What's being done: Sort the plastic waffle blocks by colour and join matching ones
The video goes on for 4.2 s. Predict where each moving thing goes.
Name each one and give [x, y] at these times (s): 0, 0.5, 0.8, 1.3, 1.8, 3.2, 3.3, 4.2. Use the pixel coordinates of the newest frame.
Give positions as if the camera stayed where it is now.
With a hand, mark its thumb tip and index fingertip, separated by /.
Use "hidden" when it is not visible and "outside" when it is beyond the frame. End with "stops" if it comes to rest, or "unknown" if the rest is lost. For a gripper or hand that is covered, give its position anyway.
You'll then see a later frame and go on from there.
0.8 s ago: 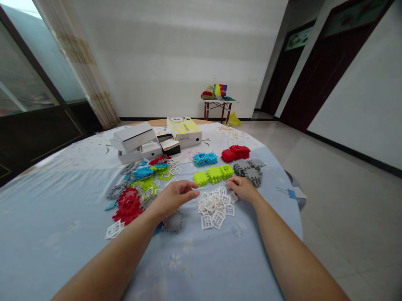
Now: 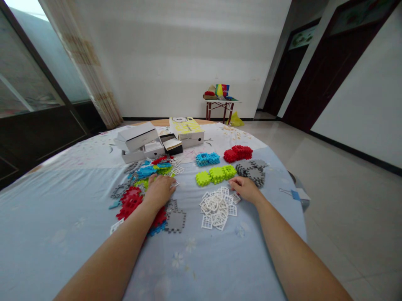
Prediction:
white lattice window piece: [175, 183] [183, 181] [206, 197] hidden hidden hidden hidden hidden
grey square waffle block: [176, 220] [176, 220] [176, 220] [180, 220] [191, 193] [182, 190] [182, 189] [219, 166]
left hand: [176, 187]/[177, 184] [185, 183]/[186, 183] [200, 195]/[201, 185] [180, 234]/[186, 211] [185, 194]/[185, 182] [189, 191]/[178, 188] [189, 191]/[179, 187] [223, 174]/[220, 156]

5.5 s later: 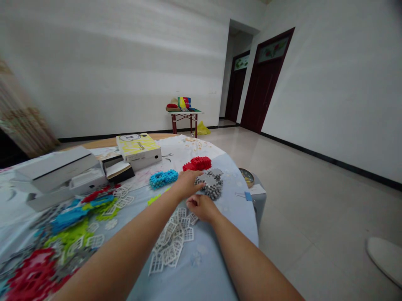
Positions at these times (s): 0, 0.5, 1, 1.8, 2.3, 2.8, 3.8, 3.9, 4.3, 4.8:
grey square waffle block: [203, 179] [211, 184] [211, 183] [211, 183] [211, 183] [211, 183] hidden hidden hidden hidden
red square waffle block: outside outside outside outside outside outside outside outside [74, 277] [82, 252]
left hand: [203, 185]/[203, 174] [212, 192]/[213, 187] [190, 182]/[191, 176] [113, 231]/[117, 223] [114, 229]/[117, 226] [110, 227]/[106, 228] [109, 267]/[121, 240] [98, 289]/[117, 245] [83, 290]/[108, 249] [98, 254]/[100, 223]
right hand: [189, 204]/[187, 206] [189, 205]/[184, 194] [189, 205]/[187, 207] stops

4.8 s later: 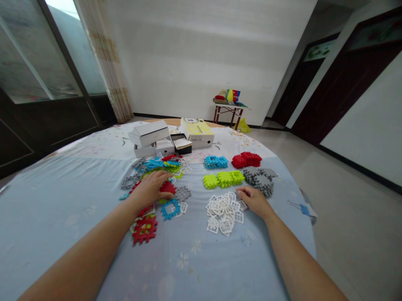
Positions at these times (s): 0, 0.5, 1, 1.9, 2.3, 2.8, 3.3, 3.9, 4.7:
red square waffle block: [167, 190] [166, 192] [194, 173] [241, 157] [240, 158] [240, 158] hidden hidden hidden
small blue open waffle block: hidden hidden hidden hidden hidden [161, 160] [170, 166] [187, 182] [189, 172]
left hand: [174, 196]/[174, 176] [171, 201]/[169, 184] [196, 181]/[194, 166] [243, 154]/[235, 145] [203, 151]/[200, 148] [168, 160]/[166, 157] [173, 170]/[174, 168] [187, 190]/[188, 177] [191, 178]/[188, 170]

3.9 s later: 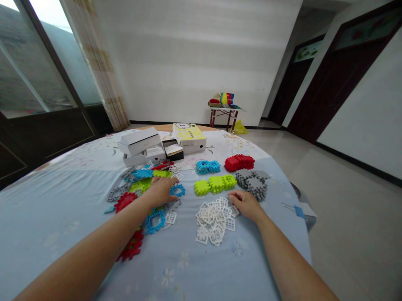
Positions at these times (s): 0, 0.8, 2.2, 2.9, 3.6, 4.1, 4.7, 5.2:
small blue open waffle block: [177, 191] [180, 180] [203, 164] [201, 165] [201, 165] hidden hidden hidden
red waffle block: [161, 166] [161, 166] [161, 166] [161, 165] [168, 188] [172, 187] [230, 157] [231, 160]
left hand: [177, 198]/[179, 185] [182, 185]/[180, 177] [207, 166]/[203, 158] [162, 169]/[162, 168] [167, 193]/[168, 180] [169, 193]/[171, 181] [234, 162]/[225, 153] [236, 158]/[227, 151]

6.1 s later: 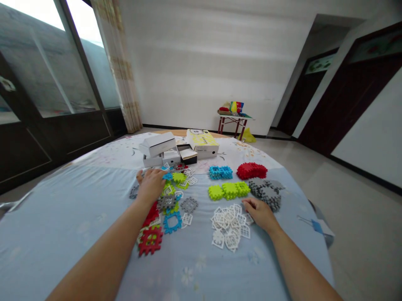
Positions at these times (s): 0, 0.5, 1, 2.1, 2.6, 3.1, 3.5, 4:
blue solid waffle block: [165, 176] [166, 172] [171, 183] [225, 169] [220, 170] [220, 170] hidden hidden
blue triangular waffle block: hidden hidden hidden [173, 181] [173, 181] [174, 181] [172, 180] [182, 187]
left hand: [164, 180]/[168, 175] [161, 172]/[163, 170] [171, 186]/[168, 187] [227, 173]/[223, 162] [221, 166]/[216, 159] [175, 178]/[172, 175] [172, 183]/[172, 182] [182, 185]/[180, 184]

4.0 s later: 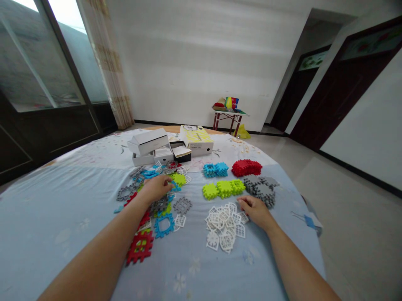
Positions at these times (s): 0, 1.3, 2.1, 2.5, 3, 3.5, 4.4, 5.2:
blue triangular waffle block: [175, 187] [200, 172] stops
blue square frame block: [164, 225] [164, 225] [164, 225] [164, 225] [171, 213] [172, 202] hidden [170, 194]
grey hexagonal waffle block: [182, 205] [182, 205] [182, 205] [182, 205] [182, 204] [182, 195] hidden [182, 195]
lime green waffle block: [178, 179] [178, 179] [178, 179] [178, 179] [178, 179] [181, 178] [208, 187] [211, 188]
left hand: [174, 185]/[172, 183] [203, 178]/[196, 169] [167, 177]/[164, 173] [166, 187]/[168, 179] [178, 221]/[182, 199] [181, 183]/[182, 175] [204, 192]/[205, 180] [182, 223]/[180, 215]

